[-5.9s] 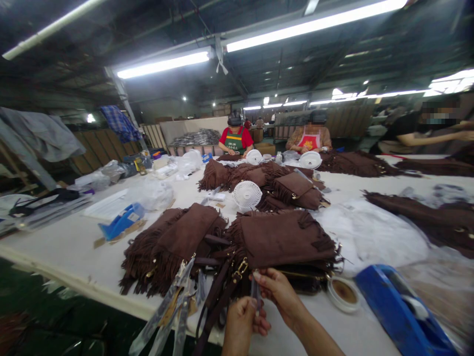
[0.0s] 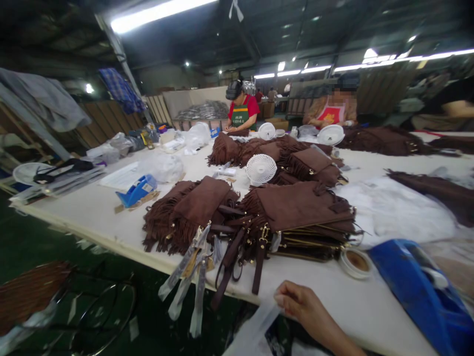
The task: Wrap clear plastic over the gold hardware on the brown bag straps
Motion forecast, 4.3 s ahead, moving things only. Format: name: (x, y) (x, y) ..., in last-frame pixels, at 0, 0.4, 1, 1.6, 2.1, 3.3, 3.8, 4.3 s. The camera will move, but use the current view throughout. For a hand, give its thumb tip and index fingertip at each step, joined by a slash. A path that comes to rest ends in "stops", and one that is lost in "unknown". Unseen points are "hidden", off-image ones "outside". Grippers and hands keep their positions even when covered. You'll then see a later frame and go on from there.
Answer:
clear plastic sleeve: (256, 328) (242, 331) (246, 333) (243, 325) (243, 318) (251, 308) (257, 291) (248, 291)
right hand: (277, 297)/(280, 306) (262, 302)/(263, 310) (258, 273)/(262, 267) (250, 270)/(254, 279) (250, 274)/(252, 281) (251, 276)/(252, 275) (252, 275)/(257, 280) (264, 240)/(259, 241)

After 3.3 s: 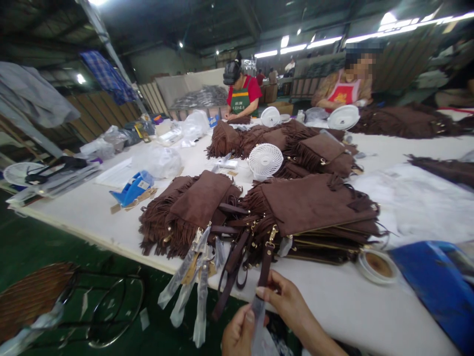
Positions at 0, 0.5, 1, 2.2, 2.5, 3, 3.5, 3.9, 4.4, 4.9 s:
brown wrist strap with gold clasp: (264, 277) (265, 273) (260, 276) (269, 262) (265, 258) (270, 253) (275, 256) (273, 266) (271, 273) (270, 264)
clear plastic sleeve: (258, 326) (264, 307) (255, 305) (267, 265) (264, 256) (269, 246) (274, 248) (272, 266) (270, 282) (269, 264)
right hand: (258, 289)/(259, 287) (259, 289)/(264, 291) (273, 249)/(266, 247) (279, 241)/(270, 240) (276, 241)/(269, 242) (279, 259)/(273, 248) (273, 265)/(269, 271) (278, 257)/(275, 256) (280, 255)/(279, 258) (279, 250)/(278, 250)

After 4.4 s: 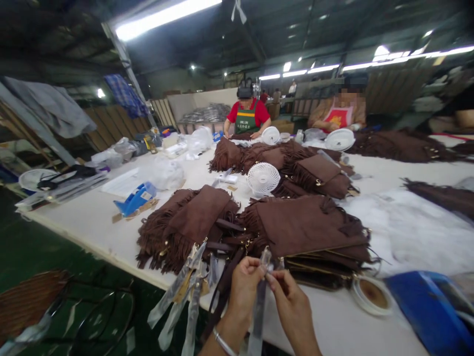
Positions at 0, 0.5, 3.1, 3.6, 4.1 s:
clear plastic sleeve: (259, 305) (260, 286) hidden hidden (262, 291)
right hand: (270, 277)/(270, 280) (270, 272)/(270, 271) outside outside unknown

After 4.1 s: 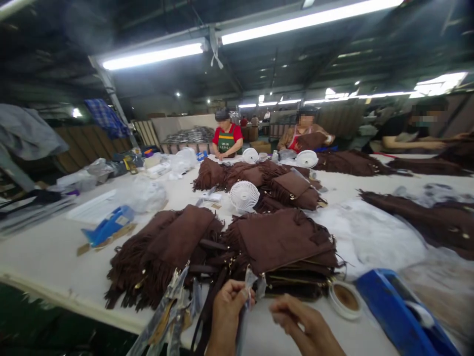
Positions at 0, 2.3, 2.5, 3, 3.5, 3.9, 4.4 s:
clear plastic sleeve: (244, 311) hidden (245, 311) (249, 304) (251, 304) (251, 305) (247, 302)

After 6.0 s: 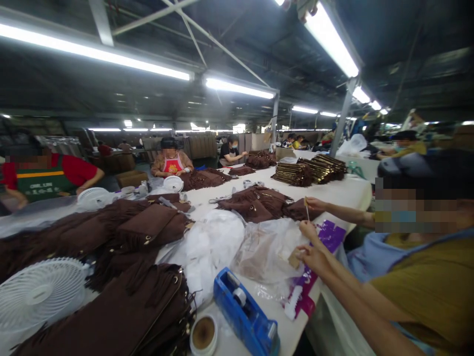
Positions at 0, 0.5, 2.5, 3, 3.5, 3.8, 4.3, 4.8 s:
brown paper hang tag with string: (295, 258) (291, 264) hidden outside outside outside outside outside
right hand: (298, 245)/(299, 248) (284, 254)/(279, 254) unknown

